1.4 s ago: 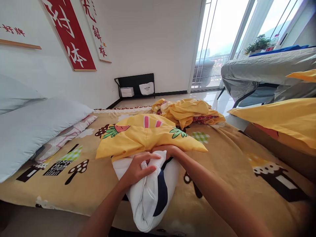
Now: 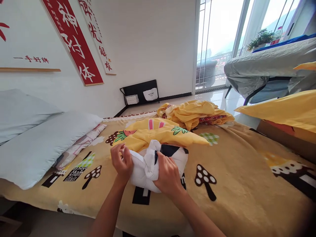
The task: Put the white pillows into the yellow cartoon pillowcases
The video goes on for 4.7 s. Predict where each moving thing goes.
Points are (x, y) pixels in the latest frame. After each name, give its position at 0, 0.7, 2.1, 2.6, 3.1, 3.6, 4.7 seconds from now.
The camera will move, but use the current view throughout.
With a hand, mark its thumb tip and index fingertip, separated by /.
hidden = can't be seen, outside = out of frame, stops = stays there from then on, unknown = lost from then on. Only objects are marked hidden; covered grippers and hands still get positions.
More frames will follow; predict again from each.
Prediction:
white pillow with navy patch: (156, 166) (157, 168) (153, 160) (153, 156) (155, 152) (171, 147) (160, 169)
yellow cartoon pillowcase: (156, 134) (156, 133) (154, 129) (152, 128) (151, 126) (149, 122) (151, 136)
left hand: (126, 150)/(124, 148) (141, 154)/(144, 155) (130, 142)/(131, 141) (125, 149)/(126, 147) (131, 157)/(129, 151) (139, 141)/(142, 142) (136, 156)/(137, 160)
right hand: (157, 173)/(154, 156) (159, 181)/(147, 163) (143, 152)/(143, 147) (146, 145)/(145, 143) (152, 138)/(150, 137) (171, 129)/(167, 126) (166, 173)/(162, 154)

